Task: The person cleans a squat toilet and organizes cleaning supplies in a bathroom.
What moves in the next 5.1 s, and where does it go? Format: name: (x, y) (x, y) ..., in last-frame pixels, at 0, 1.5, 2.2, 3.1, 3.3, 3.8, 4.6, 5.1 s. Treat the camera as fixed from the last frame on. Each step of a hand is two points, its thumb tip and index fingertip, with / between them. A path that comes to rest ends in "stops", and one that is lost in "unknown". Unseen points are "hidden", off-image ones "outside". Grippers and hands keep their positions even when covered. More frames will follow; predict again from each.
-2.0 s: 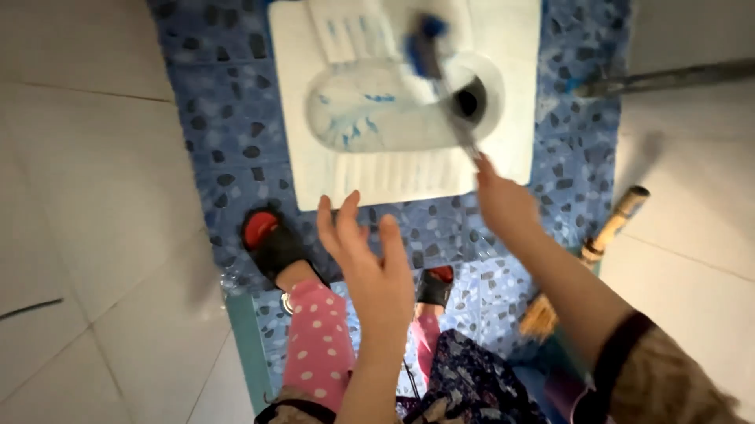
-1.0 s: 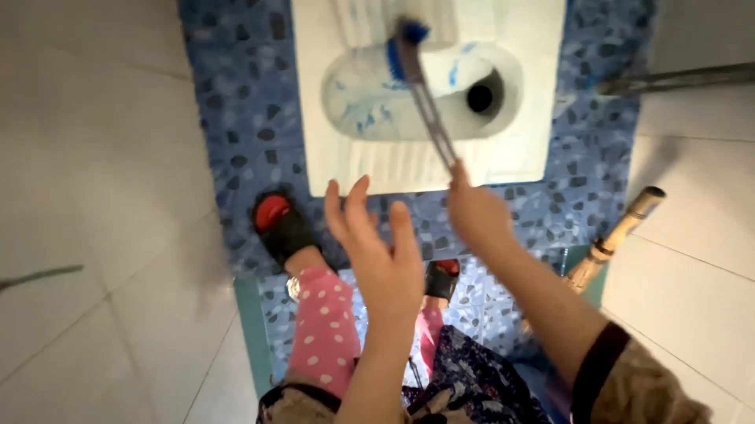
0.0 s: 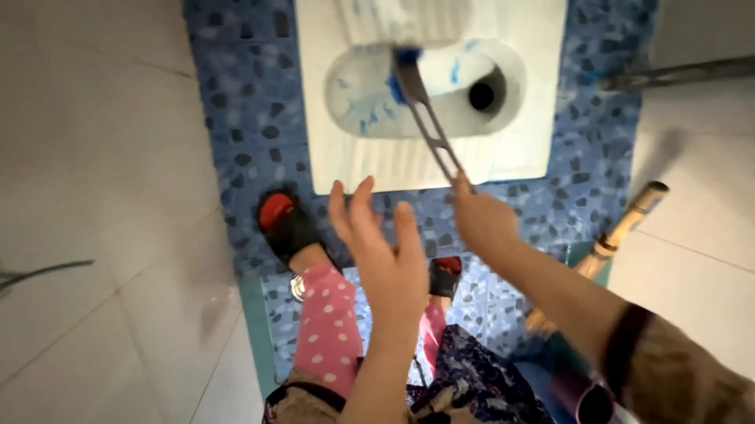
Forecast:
toilet brush with blue bristles and grey handle: (426, 118) (406, 121) (359, 109) (392, 137) (457, 147) (437, 149) (441, 116) (370, 115)
left hand: (403, 204)/(371, 177) (400, 187)/(369, 162) (390, 185)/(346, 156) (378, 187)/(327, 160) (375, 190)/(325, 163) (380, 185)/(331, 160) (423, 168)/(367, 144) (408, 120)/(351, 94)
right hand: (461, 195)/(462, 162) (445, 181)/(441, 169) (380, 150)/(374, 148) (442, 173)/(438, 188) (501, 170)/(504, 185) (481, 185)/(478, 183) (394, 170)/(398, 176) (389, 186)/(388, 181)

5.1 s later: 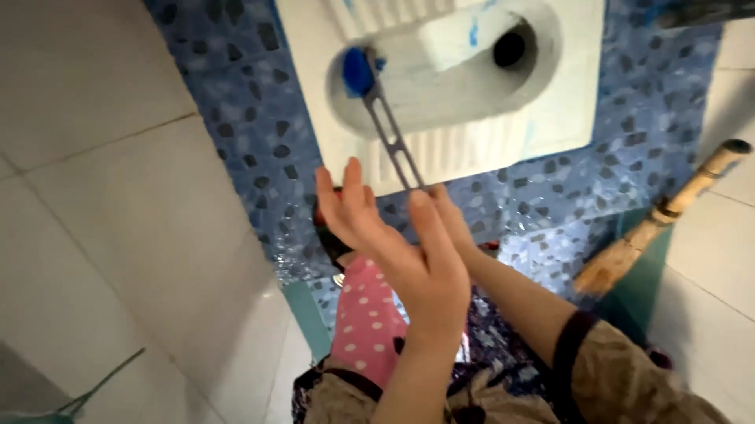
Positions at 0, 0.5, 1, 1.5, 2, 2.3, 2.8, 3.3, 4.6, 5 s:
toilet brush with blue bristles and grey handle: (383, 121) (506, 82) (489, 87) (473, 82) (379, 160) (519, 129) (494, 141) (462, 133) (558, 68) (513, 86)
left hand: (408, 194)/(345, 165) (420, 199)/(358, 166) (436, 194)/(374, 161) (423, 209)/(362, 179) (410, 245)/(355, 214) (405, 249)/(348, 225) (401, 241)/(344, 216) (404, 235)/(344, 209) (411, 238)/(353, 211) (413, 244)/(353, 214)
right hand: (411, 198)/(411, 187) (482, 142)/(490, 146) (465, 169)/(476, 155) (451, 132)/(452, 147) (420, 220)/(401, 225) (532, 170)/(558, 200) (532, 177)/(561, 197) (529, 172)/(531, 158) (547, 95)/(543, 117) (517, 119)/(514, 138)

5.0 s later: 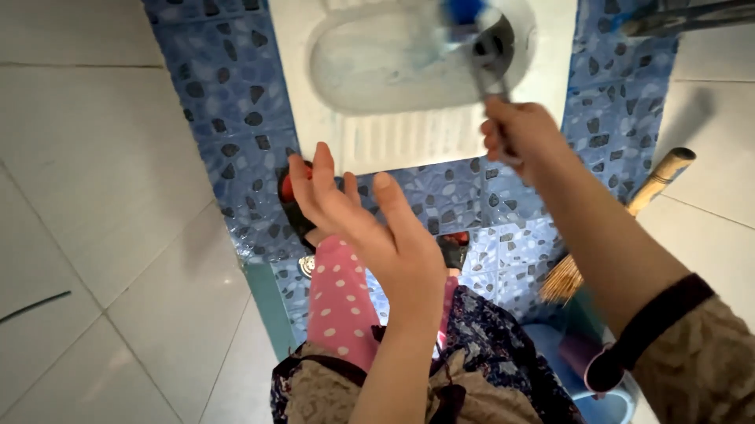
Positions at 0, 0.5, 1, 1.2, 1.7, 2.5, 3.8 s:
toilet brush with blue bristles and grey handle: (486, 68) (497, 60) (479, 62) (413, 76) (480, 65) (436, 79) (493, 70)
left hand: (378, 179)/(318, 150) (379, 180)/(322, 151) (384, 174)/(326, 146) (385, 177)/(326, 147) (391, 177)/(324, 144) (394, 180)/(327, 148) (391, 135)/(345, 104)
right hand: (488, 101)/(485, 120) (482, 83)/(485, 100) (468, 96)/(469, 116) (431, 111)/(436, 135) (472, 88)/(472, 113) (426, 110)/(429, 135) (484, 104)/(487, 109)

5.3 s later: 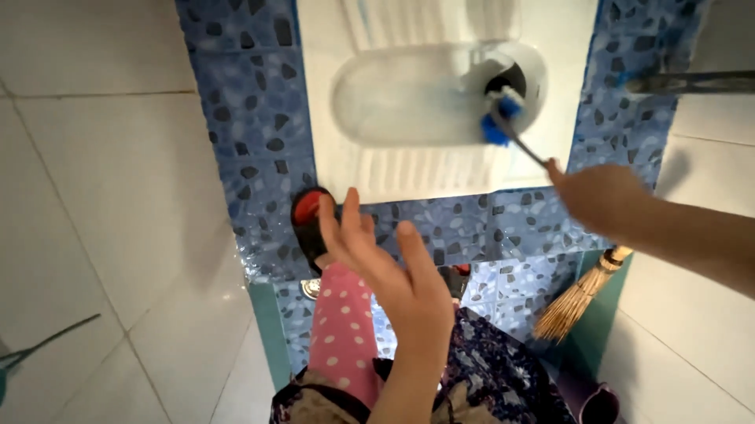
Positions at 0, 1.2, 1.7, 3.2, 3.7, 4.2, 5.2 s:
toilet brush with blue bristles and grey handle: (519, 141) (517, 114) (521, 138) outside outside outside outside
left hand: (400, 223)/(352, 192) (380, 214)/(332, 184) (441, 226)/(391, 186) (665, 87)/(662, 34) (669, 104)/(650, 46) (741, 75)/(718, 5) outside
right hand: (576, 194)/(550, 159) (516, 149)/(520, 145) (525, 173)/(528, 153) outside outside/(735, 5) outside unknown

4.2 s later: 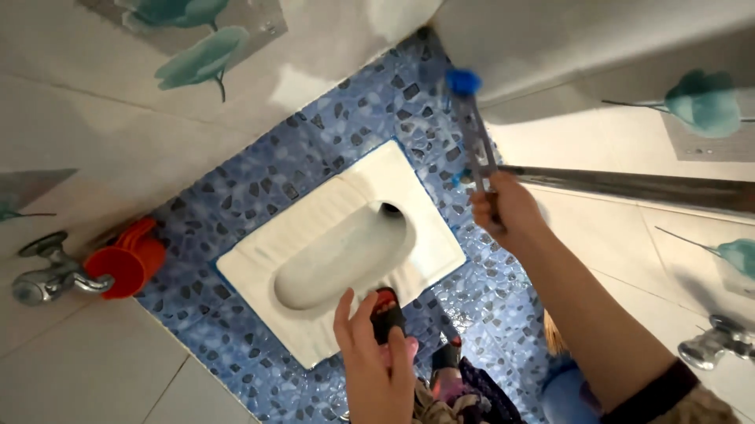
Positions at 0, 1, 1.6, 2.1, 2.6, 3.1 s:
toilet brush with blue bristles and grey handle: (477, 139) (439, 64) hidden hidden hidden hidden
left hand: (394, 331)/(374, 291) (401, 332)/(380, 293) outside outside outside outside

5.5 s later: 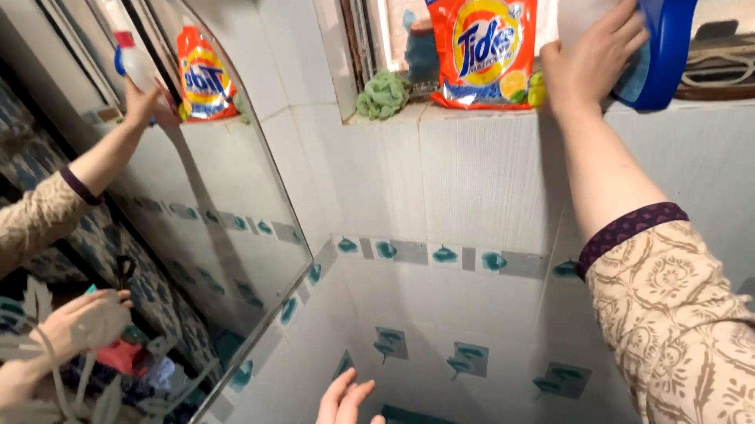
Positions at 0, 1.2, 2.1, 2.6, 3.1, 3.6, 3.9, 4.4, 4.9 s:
white plastic cleaner bottle: (584, 29) outside outside outside outside outside outside outside outside
left hand: (376, 408)/(364, 387) outside outside outside outside outside outside outside outside
right hand: (563, 52)/(633, 1) outside outside outside outside outside outside outside outside

